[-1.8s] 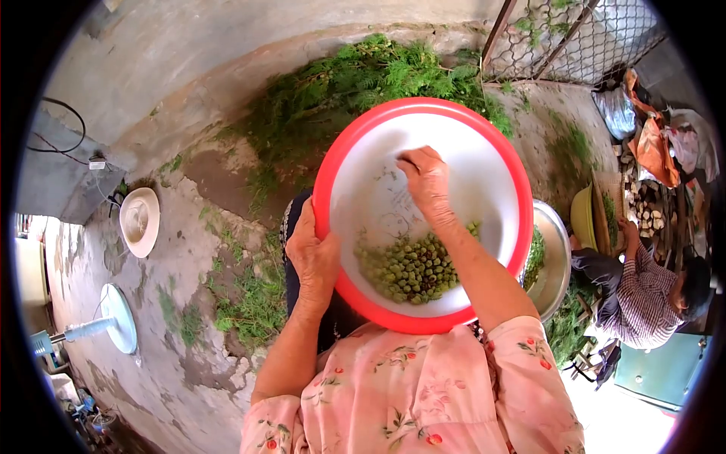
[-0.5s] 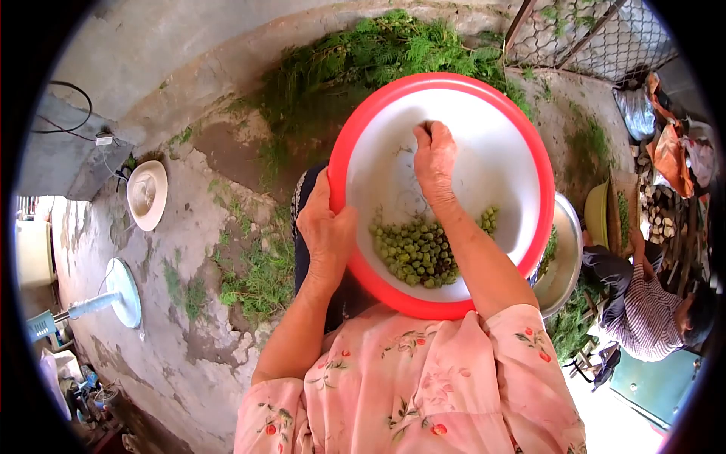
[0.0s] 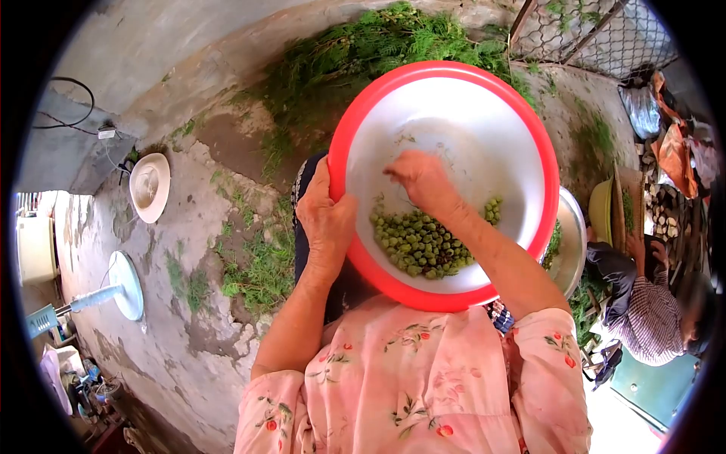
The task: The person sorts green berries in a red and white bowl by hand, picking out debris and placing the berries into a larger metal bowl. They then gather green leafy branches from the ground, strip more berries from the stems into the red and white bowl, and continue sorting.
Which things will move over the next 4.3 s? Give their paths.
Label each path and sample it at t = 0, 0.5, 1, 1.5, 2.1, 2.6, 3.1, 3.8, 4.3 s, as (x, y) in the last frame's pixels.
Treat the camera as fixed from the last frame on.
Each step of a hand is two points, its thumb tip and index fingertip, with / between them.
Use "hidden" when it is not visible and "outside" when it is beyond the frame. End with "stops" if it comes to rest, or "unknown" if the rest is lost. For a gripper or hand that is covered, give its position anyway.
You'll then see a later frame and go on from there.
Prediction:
red and white plastic bowl: (444, 186) (445, 185) (446, 186) (449, 186) (451, 185) (452, 186) (452, 186) (472, 145) (459, 158)
pile of green berries: (424, 243) (434, 239) (438, 238) (437, 232) (438, 208) (441, 192) (451, 195) (466, 139) (459, 160)
left hand: (344, 194)/(338, 158) (346, 190)/(332, 155) (344, 193)/(340, 157) (343, 192)/(340, 155) (345, 192)/(344, 155) (345, 194)/(344, 156) (347, 195)/(345, 156) (323, 181)/(302, 128) (324, 192)/(310, 143)
right hand: (398, 178)/(388, 167) (385, 200)/(384, 193) (502, 90)/(499, 85) (453, 270)/(424, 267) (483, 232)/(465, 214) (499, 218)/(491, 192) (544, 195)/(557, 176) (573, 197)/(590, 177) (557, 192)/(570, 173)

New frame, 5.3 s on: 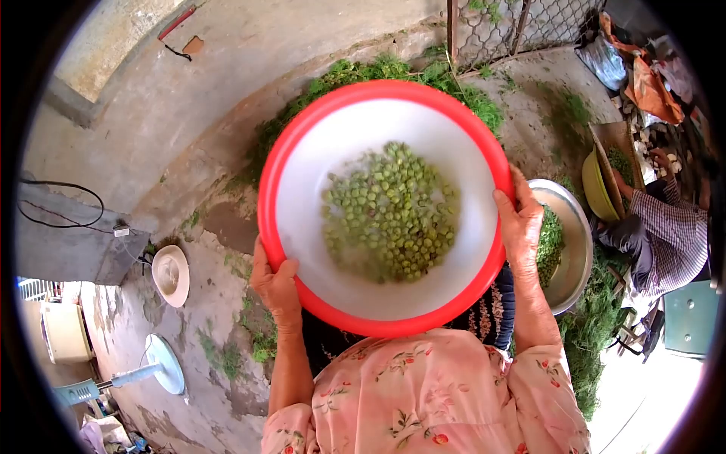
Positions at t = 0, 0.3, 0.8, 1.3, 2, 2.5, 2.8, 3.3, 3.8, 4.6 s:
red and white plastic bowl: (386, 208) (392, 232) (394, 231) (392, 229) (395, 229) stops
pile of green berries: (390, 212) (395, 228) (393, 233) (388, 229) (392, 236) (395, 234) (389, 238) (387, 236) (391, 239) (401, 221)
left hand: (290, 261)/(270, 225) (302, 273)/(287, 239) (304, 269)/(286, 239) (304, 270)/(284, 240) (307, 266)/(289, 238) (309, 265)/(291, 235) (307, 266)/(290, 236) (307, 265)/(289, 238) (308, 265)/(291, 236) (390, 270)/(385, 265)
right hand: (497, 191)/(510, 165) (492, 212)/(501, 188) (451, 217)/(448, 199) (388, 273)/(374, 250) (361, 216)/(348, 214) (362, 223)/(358, 220) (360, 214)/(356, 208) (339, 226)/(331, 219) (419, 235)/(420, 225) (384, 258)/(387, 257)

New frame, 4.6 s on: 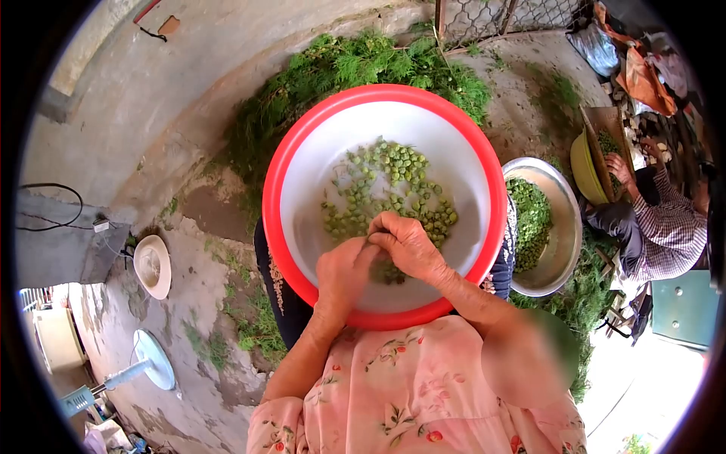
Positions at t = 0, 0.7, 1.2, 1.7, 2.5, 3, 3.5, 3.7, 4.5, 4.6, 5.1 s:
pile of green berries: (388, 197) (382, 213) (379, 211) (378, 215) (376, 222) (381, 227) (387, 234) (384, 235) (402, 232) (401, 237) (392, 248)
left hand: (377, 250)/(372, 245) (370, 264)/(371, 250) (371, 266)/(371, 255) unknown
right hand: (371, 238)/(373, 237) (410, 171)/(400, 151) (409, 183)/(403, 165) (416, 187)/(407, 181) (382, 186)/(368, 174) (371, 208)/(359, 195) (416, 195)/(406, 181) (400, 240)/(396, 233) (367, 266)/(355, 256) (377, 246)/(368, 238) (394, 252)/(388, 242)

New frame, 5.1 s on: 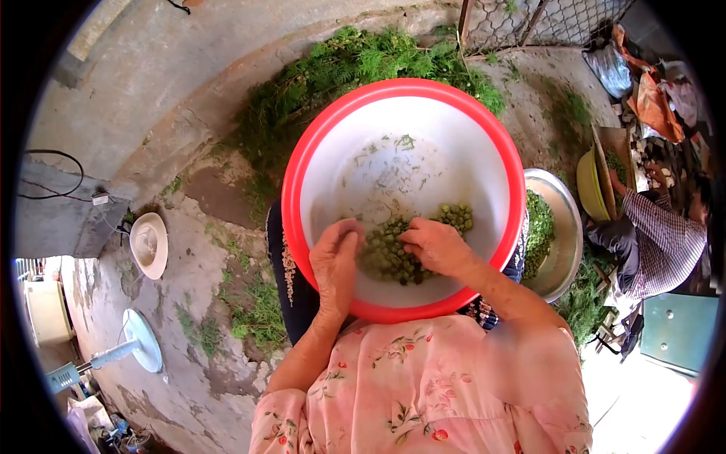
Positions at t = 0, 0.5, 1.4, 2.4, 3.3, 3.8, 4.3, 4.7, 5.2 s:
left hand: (351, 233)/(355, 222) (306, 209)/(277, 172) (312, 199)/(287, 162) stops
right hand: (409, 248)/(404, 238) (396, 196)/(389, 196) (354, 166)/(347, 162) (399, 143)/(394, 141) (397, 159)/(389, 158) (399, 166)/(391, 164) (393, 175)/(385, 172) (426, 212)/(423, 208) (418, 170)/(426, 166)

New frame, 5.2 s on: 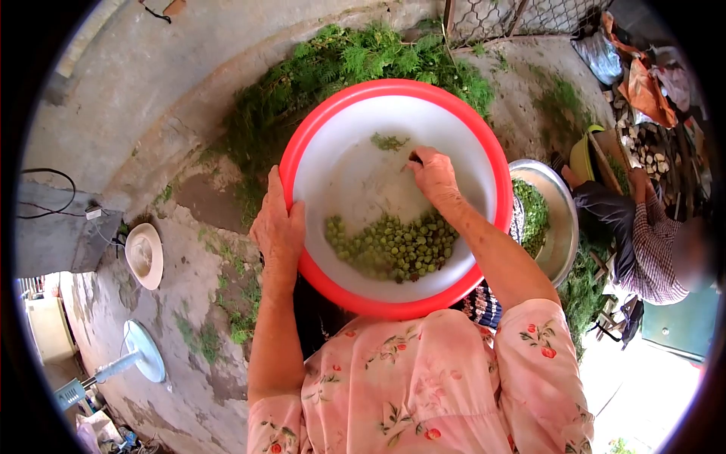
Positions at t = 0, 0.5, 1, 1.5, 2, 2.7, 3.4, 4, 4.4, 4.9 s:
small clump of leaf and stem debris: (388, 142) (388, 142) (380, 141) (374, 141) (379, 148) (372, 151) hidden hidden hidden hidden
right hand: (405, 167)/(414, 163) (402, 165)/(415, 137) (365, 174)/(398, 140) (371, 162)/(380, 130) (387, 158)/(379, 133) (377, 153)/(371, 147) (525, 144)/(525, 139) (406, 161)/(400, 155) (398, 147)/(392, 136) (384, 149)/(373, 140)

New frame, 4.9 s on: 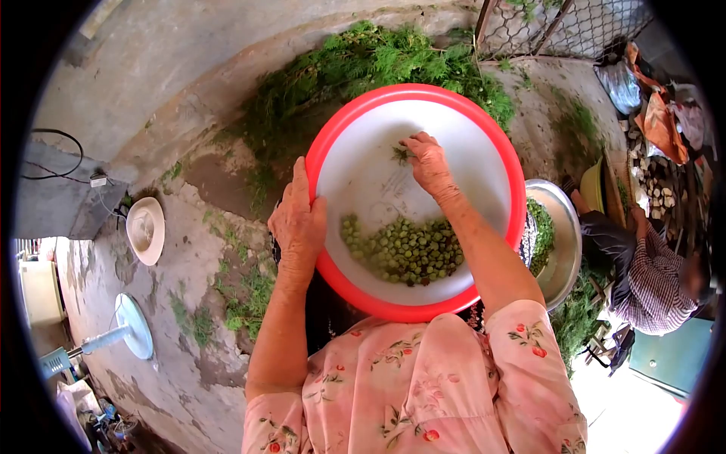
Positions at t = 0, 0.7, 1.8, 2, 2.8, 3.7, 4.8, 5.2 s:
pile of green berries: (408, 250) (408, 250) (408, 247) (404, 245) (412, 235) (405, 243) (423, 242) (419, 231)
left hand: (318, 198)/(297, 158) (316, 198)/(297, 157) (318, 192)/(301, 154) (317, 194)/(299, 156) (314, 191)/(296, 153) (298, 204)/(281, 165) (294, 212)/(266, 170) (297, 200)/(271, 161)
right hand: (410, 154)/(400, 143) (401, 155)/(397, 151) (456, 254)/(438, 247) (430, 271)/(413, 269) (513, 212)/(513, 199) (516, 211)/(522, 194) (537, 213)/(541, 202) (532, 213)/(536, 202)

